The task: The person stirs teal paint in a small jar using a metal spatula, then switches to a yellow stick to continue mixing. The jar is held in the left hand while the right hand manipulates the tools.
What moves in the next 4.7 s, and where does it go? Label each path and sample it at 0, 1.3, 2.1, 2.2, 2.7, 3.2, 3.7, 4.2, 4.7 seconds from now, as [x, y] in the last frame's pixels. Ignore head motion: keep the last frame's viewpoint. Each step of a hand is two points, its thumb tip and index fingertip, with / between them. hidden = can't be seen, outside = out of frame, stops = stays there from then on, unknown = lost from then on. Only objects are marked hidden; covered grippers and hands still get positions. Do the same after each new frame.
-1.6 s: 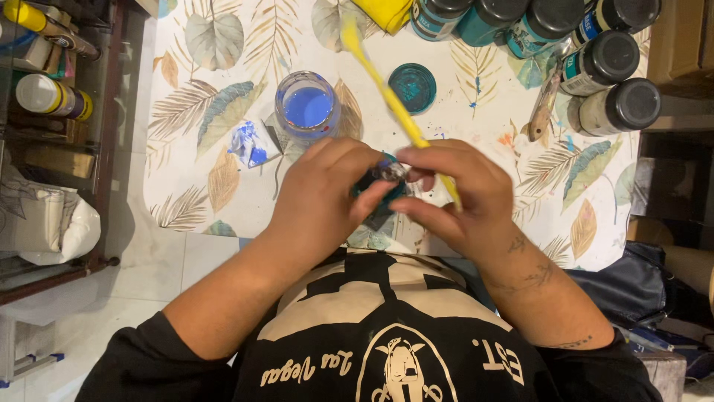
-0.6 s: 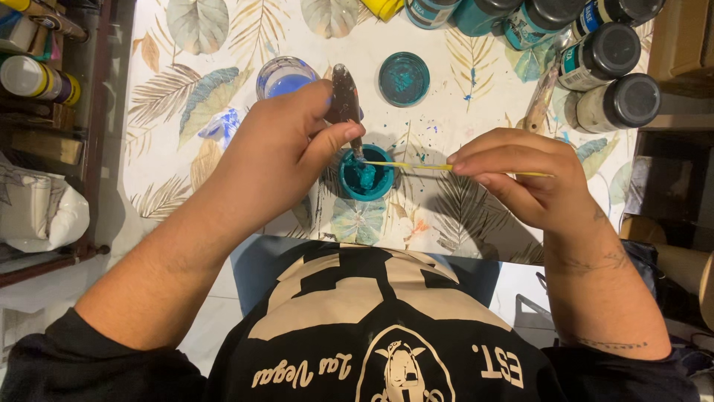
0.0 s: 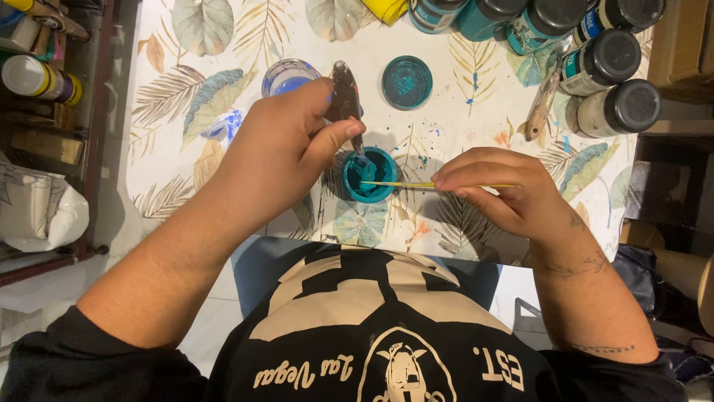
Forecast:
metal spatula with dark handle: [349, 114] [333, 116] [316, 155] [314, 171] [314, 239] [314, 245] [318, 252] [313, 258] [314, 246]
yellow plastic stirring stick: [440, 185] [440, 190] [471, 221] [476, 203] [425, 243] [426, 253] [424, 246] [430, 225] [479, 204]
left hand: [354, 127]/[320, 131] [343, 131]/[303, 137] [325, 171]/[332, 149] [321, 187]/[329, 162] [320, 248]/[327, 226] [324, 253]/[327, 240] [329, 262]/[330, 242] [326, 263]/[324, 251] [324, 255]/[324, 239]
right hand: [457, 190]/[440, 186] [455, 197]/[437, 195] [494, 241]/[472, 227] [490, 215]/[478, 209] [443, 264]/[429, 248] [447, 280]/[429, 263] [443, 269]/[425, 255] [444, 245]/[428, 230] [494, 207]/[485, 200]

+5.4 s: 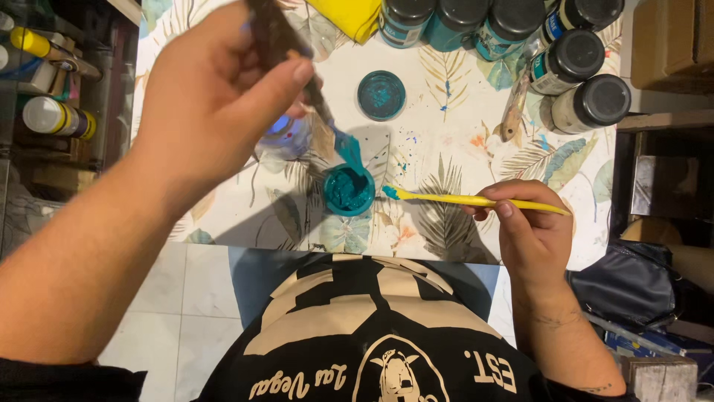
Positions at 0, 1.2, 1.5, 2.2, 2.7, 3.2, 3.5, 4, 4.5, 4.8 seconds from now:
small teal paint jar: [348, 190] [348, 190] [348, 190] [345, 192] [342, 202] [349, 206] [352, 209] [358, 216] stops
metal spatula with dark handle: [303, 78] [447, 121] [452, 120] [409, 111] stops
yellow plastic stirring stick: [477, 201] [540, 219] [525, 211] [391, 213] [419, 211] [418, 228] [411, 226] [402, 228] [413, 211] [413, 206]
left hand: [305, 70]/[294, 61] [437, 133]/[439, 109] [440, 123]/[444, 97] [362, 222]/[340, 165] [352, 247]/[356, 179] [361, 249]/[353, 179] [362, 249]/[357, 183] [368, 257]/[363, 185] stops
right hand: [501, 203]/[490, 195] [571, 226]/[561, 222] [563, 215]/[547, 212] [415, 233]/[384, 221] [435, 233]/[406, 212] [429, 245]/[410, 234] [424, 248]/[400, 228] [402, 249]/[388, 232] [417, 229]/[400, 215] [417, 219]/[395, 200]

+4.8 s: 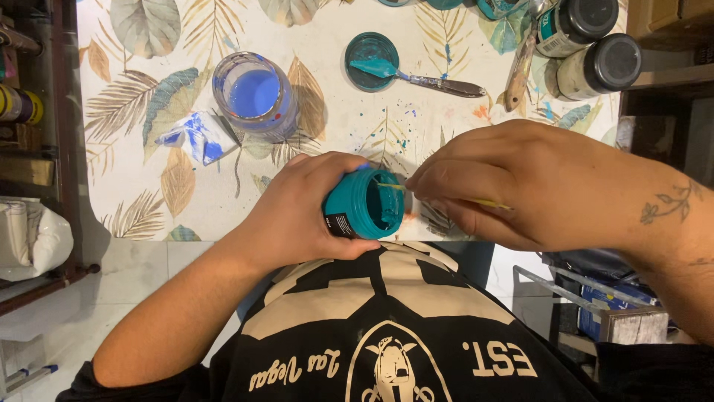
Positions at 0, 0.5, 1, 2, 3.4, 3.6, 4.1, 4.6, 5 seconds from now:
small teal paint jar: [364, 205] [360, 200] [361, 204] [353, 189] [343, 161] [338, 162] [344, 186] [351, 203] [343, 191]
yellow plastic stirring stick: [438, 194] [432, 182] [429, 195] [438, 207] [393, 217] [398, 218] [418, 231] [435, 211] [432, 209]
left hand: [376, 248]/[373, 171] [373, 239]/[364, 168] [368, 233]/[358, 168] [357, 195]/[335, 161] [374, 189]/[314, 132] [375, 192]/[310, 132] [352, 239]/[324, 155] [307, 201]/[357, 166] [303, 158]/[353, 172]
right hand: [444, 208]/[416, 188] [434, 187]/[413, 184] [424, 203]/[418, 188] [425, 212]/[414, 209] [383, 216]/[399, 212] [387, 219]/[397, 217] [401, 231]/[402, 226] [419, 205]/[400, 209] [413, 206]/[396, 201]

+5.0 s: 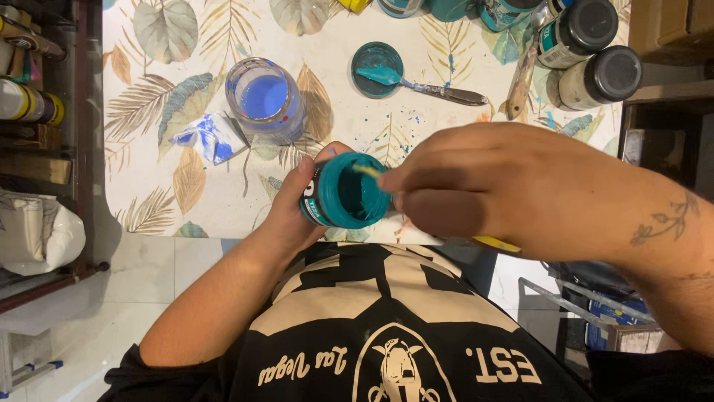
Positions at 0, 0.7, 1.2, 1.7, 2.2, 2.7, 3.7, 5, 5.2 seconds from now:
small teal paint jar: [346, 192] [346, 194] [348, 198] [350, 198] [347, 193] [352, 190] [372, 166] [378, 184] [376, 184]
yellow plastic stirring stick: [430, 208] [410, 212] [416, 202] [409, 222] [405, 203] [415, 223] [432, 167] [410, 204] [409, 194]
left hand: [308, 158]/[355, 174] [304, 162]/[350, 167] [306, 164]/[353, 172] [312, 160]/[358, 168] [318, 151]/[354, 174] [312, 151]/[356, 163] [374, 192]/[358, 133] [376, 203]/[371, 161] [374, 204]/[368, 159]
right hand: [409, 203]/[396, 201] [392, 222]/[382, 210] [401, 209]/[396, 207] [388, 228]/[389, 233] [394, 207]/[382, 203] [397, 231]/[401, 234] [455, 207]/[434, 181] [454, 224]/[433, 205] [453, 219]/[423, 208]

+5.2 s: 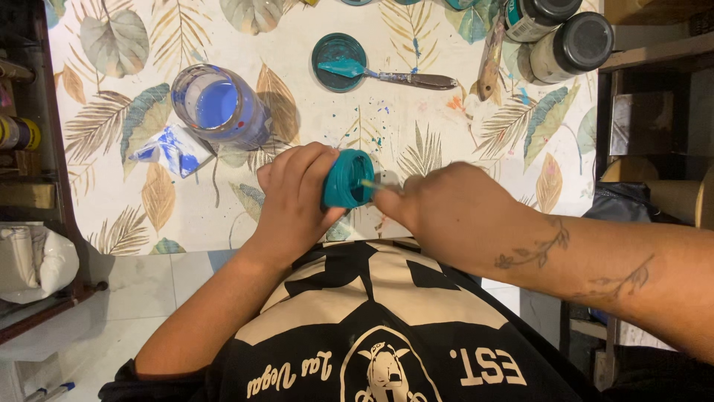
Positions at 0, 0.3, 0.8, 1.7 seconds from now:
yellow plastic stirring stick: [382, 188] [376, 175] [353, 200] [346, 189]
left hand: [349, 201]/[335, 155] [345, 194]/[330, 157] [340, 197]/[330, 146] [335, 204]/[326, 144]
right hand: [428, 209]/[397, 201] [412, 188]/[393, 191] [389, 202]/[384, 198] [415, 203]/[386, 194]

